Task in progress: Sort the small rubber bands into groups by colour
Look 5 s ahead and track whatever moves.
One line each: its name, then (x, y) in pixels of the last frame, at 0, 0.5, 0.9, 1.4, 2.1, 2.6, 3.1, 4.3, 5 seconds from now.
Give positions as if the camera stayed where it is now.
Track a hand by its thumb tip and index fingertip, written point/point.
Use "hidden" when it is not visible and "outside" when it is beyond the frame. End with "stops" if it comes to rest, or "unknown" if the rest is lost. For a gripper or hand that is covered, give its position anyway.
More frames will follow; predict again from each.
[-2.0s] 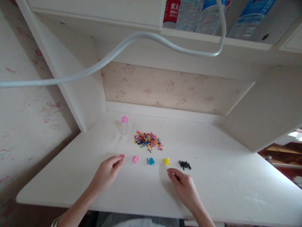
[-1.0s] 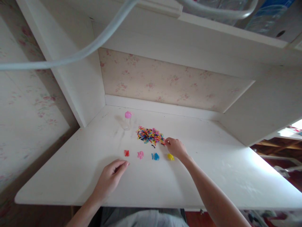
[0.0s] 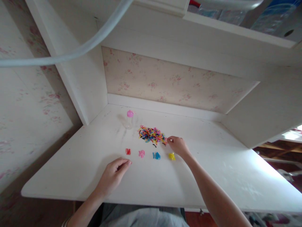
pink rubber band: (167, 140) (146, 153) (146, 153) hidden hidden hidden hidden hidden hidden
pink rubber band: hidden hidden hidden hidden hidden hidden hidden (156, 134) (152, 141)
left hand: (130, 163)/(132, 167) (130, 163)/(132, 167) (131, 163)/(132, 168) (132, 164)/(134, 166) (155, 144)/(155, 146) (159, 137)/(157, 140) (159, 139)/(158, 141) (157, 134)/(155, 137) (152, 143)/(151, 145)
right hand: (169, 140)/(167, 141) (149, 153)/(148, 157) (151, 152)/(150, 155) (150, 162)/(149, 161) (172, 176)/(166, 175) (173, 177)/(167, 177) stops

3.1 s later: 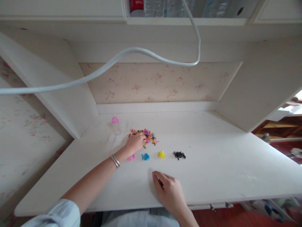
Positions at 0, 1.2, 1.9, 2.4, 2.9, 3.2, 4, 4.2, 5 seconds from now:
pink rubber band: hidden (142, 135) (137, 143) (127, 156) (128, 155) hidden hidden hidden hidden
pink rubber band: hidden hidden hidden hidden hidden hidden hidden (146, 140) (129, 156)
left hand: (146, 140)/(146, 141) (142, 136)/(143, 138) (137, 145)/(137, 147) (127, 155)/(127, 157) (127, 153)/(128, 154) (114, 163)/(115, 163) (108, 170)/(110, 171) stops
right hand: (157, 176)/(152, 177) (156, 177)/(151, 179) (156, 177)/(151, 179) (154, 177)/(151, 180) (154, 178)/(151, 180) (154, 178)/(150, 181) (145, 141)/(148, 143) (147, 140)/(149, 143) (132, 158)/(132, 160)

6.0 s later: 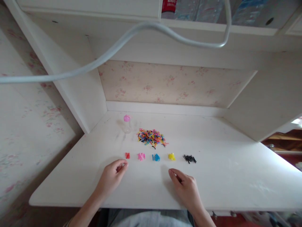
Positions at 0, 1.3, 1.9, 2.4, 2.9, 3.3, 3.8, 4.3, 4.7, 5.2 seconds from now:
pink rubber band: hidden hidden hidden hidden hidden (142, 135) (141, 151) hidden hidden hidden
left hand: (127, 164)/(128, 165) (139, 149)/(139, 152) (137, 161)/(137, 164) (130, 164)/(132, 172) (131, 166)/(133, 172) (131, 166)/(133, 173) (132, 167)/(134, 173) (133, 167)/(135, 173) (135, 159)/(135, 157) (137, 159)/(139, 158)
right hand: (171, 171)/(169, 173) (173, 172)/(169, 174) (170, 172)/(167, 176) (149, 143)/(149, 147) (142, 137)/(142, 139) (144, 135)/(143, 137) (145, 150)/(144, 156) (153, 154)/(151, 161) (170, 173)/(166, 176) (173, 177)/(167, 180)

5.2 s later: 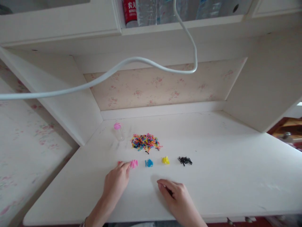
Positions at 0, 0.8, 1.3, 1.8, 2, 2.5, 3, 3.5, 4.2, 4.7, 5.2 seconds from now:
pink rubber band: hidden hidden (136, 133) (136, 130) (135, 130) (132, 150) (131, 164) (130, 163) hidden hidden hidden
left hand: (128, 167)/(131, 166) (134, 138)/(136, 138) (134, 135)/(136, 133) (133, 132)/(134, 133) (135, 130)/(134, 131) (131, 148)/(129, 152) (130, 165)/(128, 170) (127, 166)/(129, 166) (128, 180)/(131, 177) (126, 182)/(130, 181) (125, 183)/(130, 181)
right hand: (161, 184)/(156, 187) (161, 184)/(157, 187) (162, 184)/(157, 187) (162, 184)/(157, 187) (162, 184)/(157, 187) (162, 185)/(157, 189) (160, 185)/(155, 187) (160, 185)/(155, 187) (158, 168)/(156, 171) (153, 145)/(155, 146) (154, 141)/(156, 144)

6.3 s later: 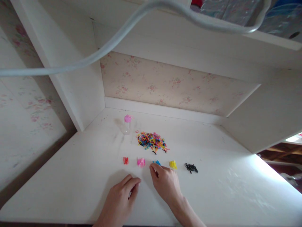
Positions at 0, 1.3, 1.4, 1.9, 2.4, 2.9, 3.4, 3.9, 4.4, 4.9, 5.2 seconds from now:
yellow rubber band: hidden (165, 148) (166, 148) (168, 147) (175, 153) (177, 165) hidden hidden hidden hidden hidden
yellow rubber band: hidden hidden hidden hidden hidden hidden (140, 142) (139, 145) (176, 162) hidden hidden
left hand: (137, 184)/(143, 182) (139, 184)/(143, 186) (139, 184)/(143, 185) (139, 184)/(143, 184) (140, 184)/(144, 184) (141, 180)/(144, 180) (140, 146)/(139, 145) (139, 147)/(138, 148) (175, 164)/(172, 167) (165, 177)/(165, 182) (147, 184)/(147, 192)
right hand: (154, 166)/(152, 171) (167, 148)/(166, 149) (167, 149)/(166, 150) (170, 147)/(169, 149) (178, 152)/(175, 154) (181, 167)/(178, 168) (185, 175)/(180, 174) (186, 173)/(181, 174) (195, 178)/(189, 187) (190, 180)/(188, 191) (180, 159)/(176, 159)

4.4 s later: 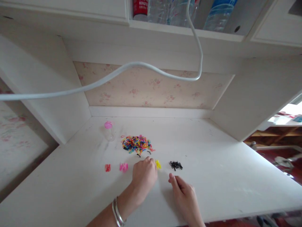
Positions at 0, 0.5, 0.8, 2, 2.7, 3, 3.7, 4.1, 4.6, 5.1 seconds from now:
red rubber band: hidden hidden hidden hidden hidden hidden (147, 141) (112, 158) (105, 168) hidden
left hand: (154, 164)/(153, 167) (142, 178)/(144, 184) (122, 189)/(124, 197) (118, 202)/(119, 212) (128, 185)/(130, 193) (148, 159)/(147, 160) (149, 146)/(148, 148) (111, 160)/(113, 159) (101, 172)/(103, 171) (100, 174)/(102, 173)
right hand: (171, 175)/(169, 185) (167, 178)/(168, 189) (159, 158)/(158, 159) (106, 167)/(107, 171) (154, 182)/(154, 187) (155, 187)/(153, 191) (158, 190)/(155, 196) (156, 191)/(153, 195) stops

